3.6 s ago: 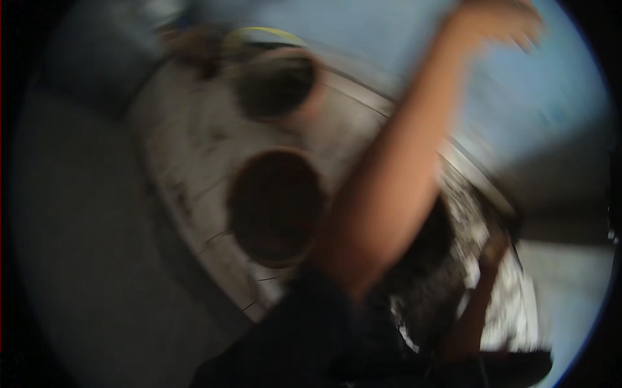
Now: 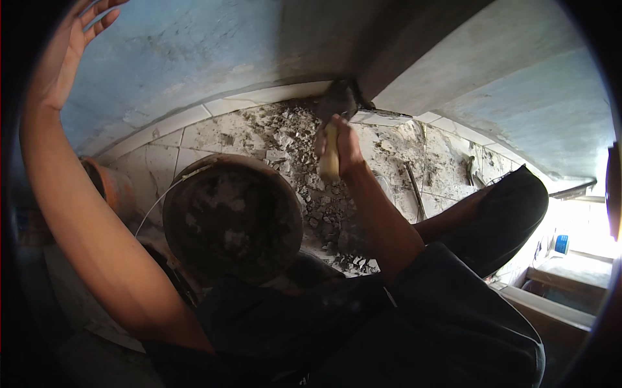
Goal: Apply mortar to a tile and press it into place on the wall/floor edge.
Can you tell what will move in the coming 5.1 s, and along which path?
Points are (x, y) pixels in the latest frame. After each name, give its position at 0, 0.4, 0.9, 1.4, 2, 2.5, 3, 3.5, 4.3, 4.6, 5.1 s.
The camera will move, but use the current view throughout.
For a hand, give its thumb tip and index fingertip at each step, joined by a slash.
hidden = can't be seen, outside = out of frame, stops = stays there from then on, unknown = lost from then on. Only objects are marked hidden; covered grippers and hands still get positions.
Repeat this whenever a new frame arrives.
metal trowel with wooden handle: (335, 118) (319, 153) (332, 191) (338, 187) (339, 185) (340, 186) (336, 187) (343, 188) (343, 191) (330, 178) (349, 184)
right hand: (332, 116)/(320, 128) (311, 192)/(316, 176) (325, 219)/(320, 215) (334, 204)/(327, 209) (334, 194)/(328, 207) (335, 191)/(326, 208) (332, 188)/(321, 204) (335, 187)/(326, 204) (339, 208)/(349, 177) (332, 200)/(332, 165) (344, 206)/(342, 176)

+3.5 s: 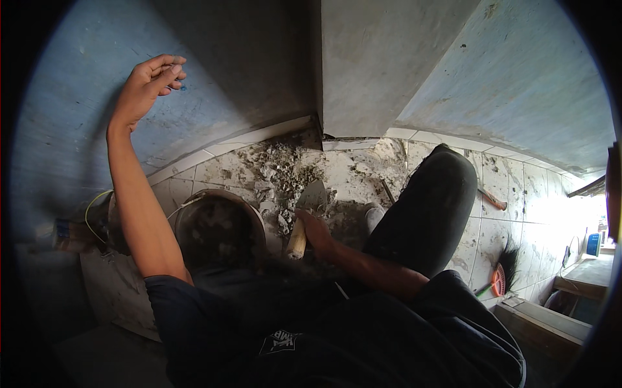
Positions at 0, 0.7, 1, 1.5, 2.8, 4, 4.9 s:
metal trowel with wooden handle: (308, 210) (301, 213) (299, 202) (312, 207) (156, 249) (190, 259) (170, 271)
left hand: (178, 65)/(183, 63) (66, 180)/(65, 178) (89, 280)/(87, 282) (183, 274)/(187, 272) (179, 259)/(184, 253) (199, 270)/(206, 267) (204, 269)/(207, 265)
right hand: (299, 210)/(295, 224) (303, 227)/(301, 202) (304, 221)/(298, 192) (311, 226)/(307, 200) (164, 279)/(167, 274) (209, 270)/(212, 265) (190, 285)/(190, 277)

